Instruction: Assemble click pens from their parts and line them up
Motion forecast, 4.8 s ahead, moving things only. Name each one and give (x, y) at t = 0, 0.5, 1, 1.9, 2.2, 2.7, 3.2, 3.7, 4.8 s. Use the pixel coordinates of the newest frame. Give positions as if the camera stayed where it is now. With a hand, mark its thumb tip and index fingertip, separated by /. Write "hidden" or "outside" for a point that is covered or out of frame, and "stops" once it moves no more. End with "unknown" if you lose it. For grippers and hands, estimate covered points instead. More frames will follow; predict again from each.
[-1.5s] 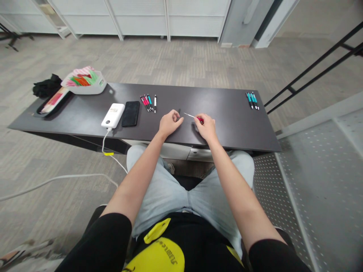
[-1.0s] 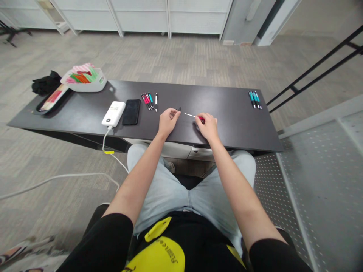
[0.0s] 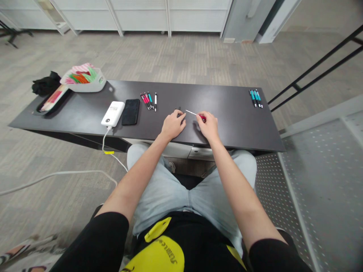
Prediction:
white ink refill: (192, 113) (191, 112) (187, 118) (189, 116) (188, 114) (185, 110) stops
left hand: (183, 121)/(186, 116) (188, 121)/(185, 112) (186, 119)/(185, 113) (187, 124)/(189, 123) (186, 123)/(188, 120) (188, 123)/(186, 115) (188, 124)/(188, 114) (188, 122)/(184, 109) (189, 112)/(189, 114)

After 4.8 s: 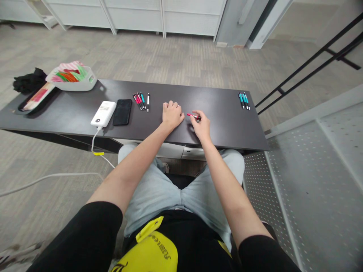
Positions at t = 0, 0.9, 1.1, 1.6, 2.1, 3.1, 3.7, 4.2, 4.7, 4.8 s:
small white click mechanism piece: hidden (182, 113) (182, 113) (182, 113) (182, 113) hidden (182, 101) (189, 101) stops
left hand: (182, 113)/(182, 114) (162, 112)/(163, 113) (162, 112)/(162, 112) (161, 112)/(162, 114) (159, 112)/(160, 112) (181, 115)/(181, 115) (182, 98)/(179, 99) (191, 99)/(185, 98) (190, 101)/(184, 103) (192, 104)/(186, 104)
right hand: (190, 116)/(190, 114) (191, 118)/(185, 119) (192, 116)/(185, 115) (199, 120)/(196, 117) (196, 120)/(193, 119) (190, 119)/(184, 118) (193, 113)/(191, 113) (191, 109)/(190, 108) stops

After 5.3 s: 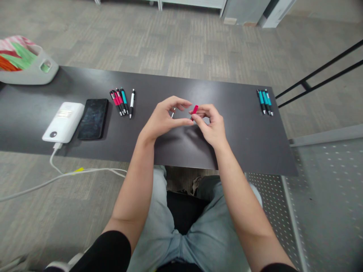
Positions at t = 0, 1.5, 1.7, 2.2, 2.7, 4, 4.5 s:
pink pen barrel: (194, 112) (195, 113) (199, 115) (198, 114) (199, 116) (164, 98) (171, 101)
white ink refill: (173, 114) (222, 101) (221, 101) (217, 101) (210, 102) (172, 83) (181, 90)
small metal spring: hidden hidden hidden hidden hidden (171, 121) (194, 99)
left hand: (196, 121)/(187, 107) (197, 120)/(196, 114) (201, 122)/(201, 117) (202, 120)/(200, 115) (203, 121)/(203, 116) (166, 102)/(168, 96) (173, 106)/(176, 101)
right hand: (188, 115)/(192, 111) (226, 96)/(224, 94) (226, 95)/(221, 94) (220, 95)/(218, 98) (205, 100)/(203, 104) (172, 123)/(170, 121) (188, 98)/(192, 102)

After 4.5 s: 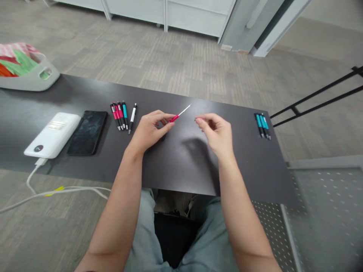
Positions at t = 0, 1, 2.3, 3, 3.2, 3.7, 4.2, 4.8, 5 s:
pink pen barrel: (173, 119) (176, 125) (188, 130) (194, 133) (198, 133) (199, 127) (198, 126) stops
white ink refill: (184, 110) (192, 120) (200, 116) (202, 112) (203, 113) (209, 110) (217, 116) (224, 124) (212, 126)
small metal spring: (196, 119) (200, 116) (204, 111) (203, 107) (204, 110) (213, 104) (225, 111) (238, 123) (220, 126)
left hand: (175, 124)/(177, 118) (180, 127)/(181, 124) (197, 135)/(190, 133) (202, 128)/(197, 132) (205, 125)/(202, 131) (206, 132)/(198, 125) (205, 130)/(196, 128) (202, 130)/(196, 127) (201, 129)/(195, 125)
right hand: (191, 119)/(194, 121) (195, 115)/(202, 106) (192, 116)/(194, 122) (196, 109)/(194, 118) (202, 107)/(195, 118) (200, 113)/(197, 115) (192, 122)/(203, 114) (201, 126)/(205, 121) (194, 127)/(199, 123)

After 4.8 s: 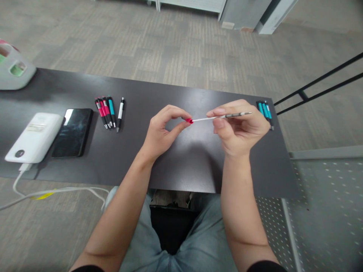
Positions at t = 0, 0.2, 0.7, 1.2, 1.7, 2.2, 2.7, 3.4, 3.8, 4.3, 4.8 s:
pink pen barrel: (189, 121) (189, 120) (187, 119) (187, 119) (187, 119) (187, 120) (185, 118) (133, 100) (138, 103) (148, 106) (188, 124)
white ink refill: (220, 117) (207, 120) (198, 124) (196, 125) (195, 124) (195, 122) (192, 103) (115, 68) (130, 76) (146, 79) (202, 116)
black pen grip: hidden hidden hidden hidden hidden hidden hidden (158, 131) (158, 131) (164, 125) (221, 114)
small metal spring: (236, 115) (215, 120) (201, 125) (199, 127) (198, 126) (198, 122) (193, 99) (111, 63) (128, 69) (146, 74) (207, 112)
left hand: (194, 125)/(189, 121) (194, 124)/(188, 119) (191, 121)/(187, 118) (193, 122)/(186, 118) (192, 123)/(186, 118) (193, 127)/(187, 119) (193, 122)/(185, 117) (130, 95)/(133, 91) (140, 98)/(140, 95) (153, 102)/(149, 99) (193, 128)/(193, 125)
right hand: (193, 121)/(198, 115) (187, 122)/(191, 117) (189, 124)/(187, 117) (185, 124)/(187, 121) (186, 123)/(186, 120) (186, 124)/(188, 121) (180, 121)/(185, 113) (155, 139)/(154, 125) (157, 137)/(156, 129) (157, 134)/(159, 120) (227, 103)/(218, 108)

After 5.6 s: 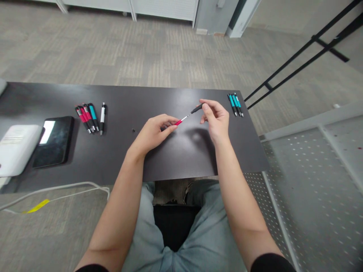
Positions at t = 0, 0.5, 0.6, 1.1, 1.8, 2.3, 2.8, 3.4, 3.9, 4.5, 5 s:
pink pen barrel: (176, 124) (176, 123) (175, 123) (174, 124) (173, 125) (174, 126) (176, 124) (177, 124) (177, 125) (176, 124) (118, 97)
black pen grip: (197, 109) (187, 118) (187, 119) (188, 122) (187, 122) (186, 124) (185, 122) (186, 123) (186, 124) (189, 121) (117, 81)
left hand: (179, 127)/(180, 124) (178, 126)/(181, 126) (178, 126)/(180, 126) (175, 126)/(179, 124) (176, 127)/(179, 126) (176, 128)/(179, 127) (179, 125)/(178, 127) (179, 126)/(177, 128) (178, 126)/(178, 128) (178, 126)/(178, 126) (120, 91)/(120, 98)
right hand: (199, 101)/(196, 103) (186, 116)/(194, 118) (187, 117)/(195, 120) (189, 115)/(195, 128) (186, 117)/(196, 127) (184, 119)/(195, 129) (182, 121)/(193, 128) (183, 119)/(196, 129) (182, 120)/(195, 129) (184, 124)/(196, 125) (153, 135)/(154, 130)

